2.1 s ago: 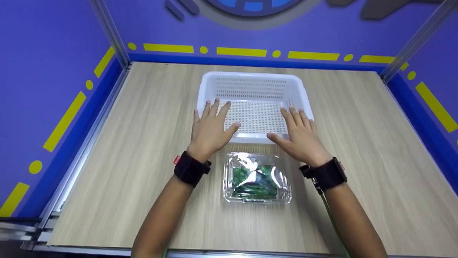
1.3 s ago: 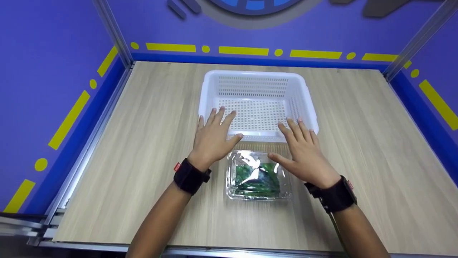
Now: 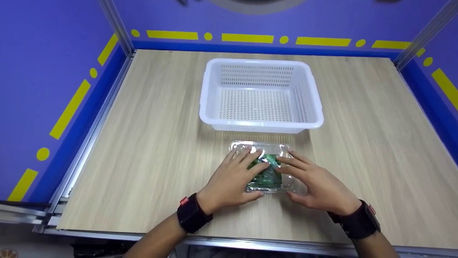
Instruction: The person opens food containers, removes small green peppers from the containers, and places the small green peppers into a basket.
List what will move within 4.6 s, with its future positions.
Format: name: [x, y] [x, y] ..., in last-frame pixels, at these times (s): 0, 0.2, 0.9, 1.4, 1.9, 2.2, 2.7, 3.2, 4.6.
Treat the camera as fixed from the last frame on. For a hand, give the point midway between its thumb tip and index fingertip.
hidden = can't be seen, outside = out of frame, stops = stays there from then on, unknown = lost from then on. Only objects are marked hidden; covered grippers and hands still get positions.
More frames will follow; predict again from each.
left hand: [269, 180] [273, 182] [278, 189] [276, 193] [271, 190] [271, 189] [272, 190] [273, 190] [252, 188]

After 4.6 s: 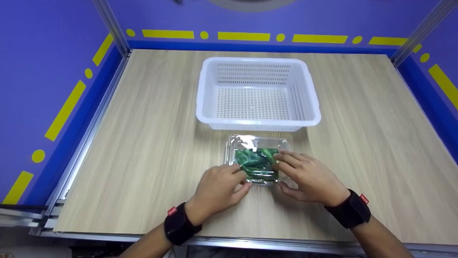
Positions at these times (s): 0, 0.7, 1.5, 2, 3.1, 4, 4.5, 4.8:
left hand: [249, 187] [232, 184] [234, 183] [233, 184] [235, 183] [234, 184] [235, 181] [236, 180]
right hand: [278, 178] [278, 176] [263, 172] [262, 173] [245, 173] [261, 167] [269, 161] [269, 161]

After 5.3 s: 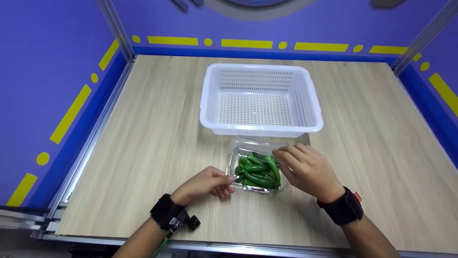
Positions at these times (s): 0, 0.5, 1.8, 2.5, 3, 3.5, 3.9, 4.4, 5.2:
clear plastic clamshell container: [259, 168] [261, 171] [251, 182] [250, 173] [251, 171] stops
small curved green pepper: [273, 168] [273, 168] [273, 168] [273, 168] [273, 168] [273, 168] [273, 168] [254, 185] [253, 182]
left hand: [236, 188] [234, 186] [228, 159] [233, 150] [236, 144] [235, 143] [227, 150] [229, 133] [225, 135]
right hand: [279, 158] [291, 152] [328, 179] [317, 192] [291, 188] [264, 184] stops

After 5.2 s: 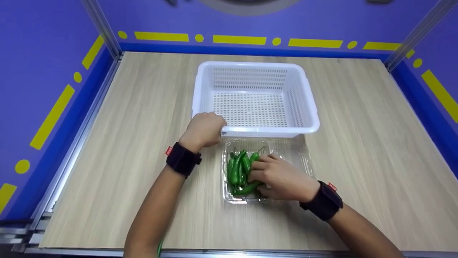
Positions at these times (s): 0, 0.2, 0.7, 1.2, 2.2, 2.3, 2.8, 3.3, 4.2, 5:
small curved green pepper: [250, 188] [253, 184] [255, 173] [258, 164] [272, 138] [272, 137] [278, 125] [282, 114] [285, 102] [287, 96]
right hand: [258, 187] [261, 185] [267, 176] [266, 167] [281, 145] [282, 144] [286, 133] [291, 123] [299, 114] [301, 107]

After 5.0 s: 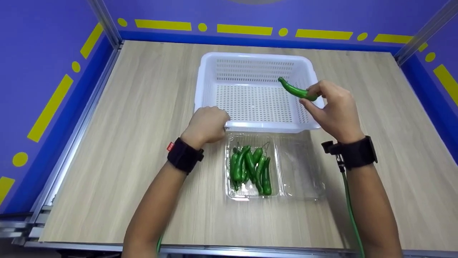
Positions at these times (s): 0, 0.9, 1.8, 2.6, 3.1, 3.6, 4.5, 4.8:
small curved green pepper: [296, 91] [293, 86] [291, 80] [283, 76] [280, 74] [277, 78] [277, 80] [276, 83]
right hand: [308, 102] [303, 94] [302, 88] [293, 83] [288, 81] [286, 84] [285, 87] [285, 89]

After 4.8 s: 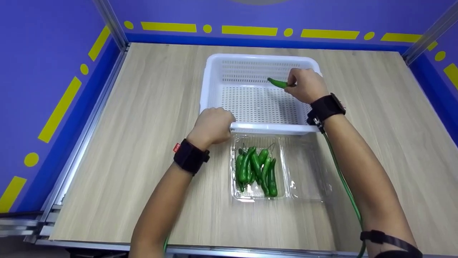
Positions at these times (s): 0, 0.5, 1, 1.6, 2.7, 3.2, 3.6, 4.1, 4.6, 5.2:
small curved green pepper: [281, 85] [281, 89] [282, 90] [282, 94] [280, 98] [279, 94] stops
right hand: [291, 90] [290, 94] [291, 95] [292, 98] [291, 102] [287, 101] [287, 99] [285, 99] [287, 92] [293, 85]

